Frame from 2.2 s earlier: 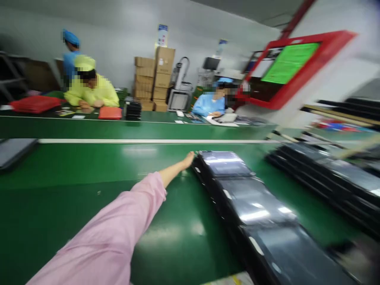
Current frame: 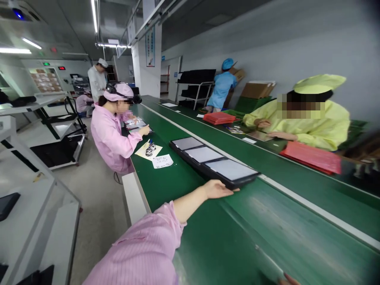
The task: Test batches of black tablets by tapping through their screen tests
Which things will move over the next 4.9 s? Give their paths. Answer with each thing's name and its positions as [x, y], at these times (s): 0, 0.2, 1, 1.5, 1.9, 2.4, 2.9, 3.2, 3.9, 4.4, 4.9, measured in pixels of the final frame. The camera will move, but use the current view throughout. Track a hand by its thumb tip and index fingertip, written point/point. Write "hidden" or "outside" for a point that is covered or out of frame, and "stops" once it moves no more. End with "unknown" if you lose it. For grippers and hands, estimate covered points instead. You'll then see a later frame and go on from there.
black tray of three tablets: [207, 158] [222, 175] outside outside outside stops
left hand: [223, 187]/[232, 187] [237, 225]/[257, 233] [177, 189]/[180, 192] [182, 201]/[181, 189] [214, 269]/[212, 247] [191, 233]/[188, 203] [192, 230]/[187, 197] [210, 262]/[211, 227] [199, 232]/[199, 209] [215, 271]/[228, 263] [195, 229]/[200, 204]

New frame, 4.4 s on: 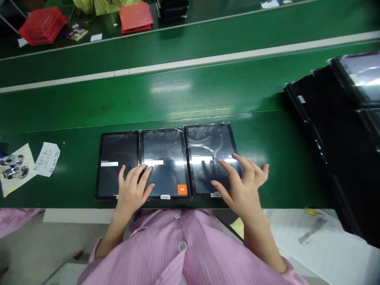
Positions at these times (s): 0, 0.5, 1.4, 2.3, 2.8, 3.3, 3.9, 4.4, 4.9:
left hand: [149, 180]/[148, 167] [118, 184]/[99, 167] [127, 174]/[121, 153] [131, 131]/[133, 133] [133, 131]/[130, 137] [133, 135]/[133, 136] [133, 137]/[134, 135] [131, 134]/[133, 134] unknown
right hand: [212, 178]/[217, 160] [217, 176]/[221, 158] [215, 175]/[218, 158] [181, 151]/[179, 133] [173, 152]/[170, 137] [215, 141]/[211, 130] [180, 150]/[176, 135] [228, 137]/[223, 125] [235, 103]/[208, 117]

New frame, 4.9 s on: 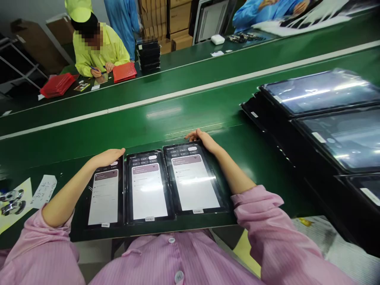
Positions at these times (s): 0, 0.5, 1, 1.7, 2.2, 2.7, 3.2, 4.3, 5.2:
right hand: [198, 126]/[185, 138] [186, 133]/[189, 144] [184, 135]/[190, 143] [189, 143]/[191, 144] [183, 157]/[184, 146] [157, 193]/[154, 169] [176, 195]/[174, 172] [210, 182]/[207, 167] [207, 157]/[208, 157]

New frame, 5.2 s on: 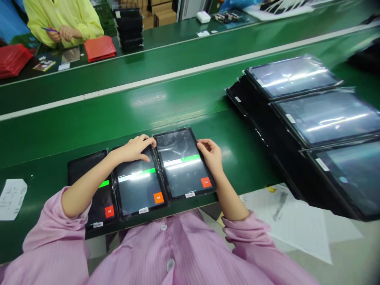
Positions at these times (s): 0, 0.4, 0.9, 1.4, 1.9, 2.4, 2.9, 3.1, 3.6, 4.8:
left hand: [150, 160]/[156, 148] [149, 160]/[154, 153] [151, 160]/[154, 151] [102, 167]/[104, 147] [101, 170]/[109, 166] [101, 170]/[107, 161] [71, 225]/[70, 220] [71, 219]/[68, 216] [70, 215]/[69, 211] [71, 218]/[56, 208]
right hand: [196, 143]/[197, 143] [196, 143]/[196, 142] [197, 143]/[195, 139] [196, 143]/[195, 139] [196, 143]/[195, 139] [197, 143]/[196, 139] [167, 205]/[165, 188] [168, 200]/[165, 185] [169, 202]/[165, 188] [169, 209]/[171, 192]

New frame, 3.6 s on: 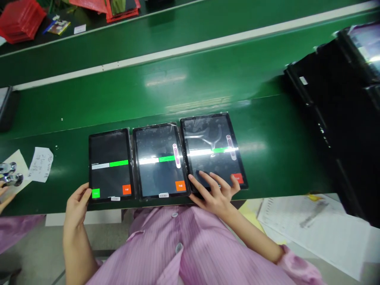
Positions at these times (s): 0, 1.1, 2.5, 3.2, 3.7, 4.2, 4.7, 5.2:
left hand: [92, 188]/[90, 184] [94, 191]/[80, 180] [134, 182]/[130, 167] [130, 135]/[129, 130] [130, 134]/[128, 131] [129, 135]/[126, 131] [130, 134]/[127, 129] [130, 144]/[131, 130]
right hand: [188, 191]/[188, 178] [191, 199]/[195, 183] [241, 150]/[244, 135] [230, 120]/[230, 123] [231, 122]/[230, 124] [247, 119]/[239, 120] [239, 121]/[232, 121] [234, 134]/[232, 132]

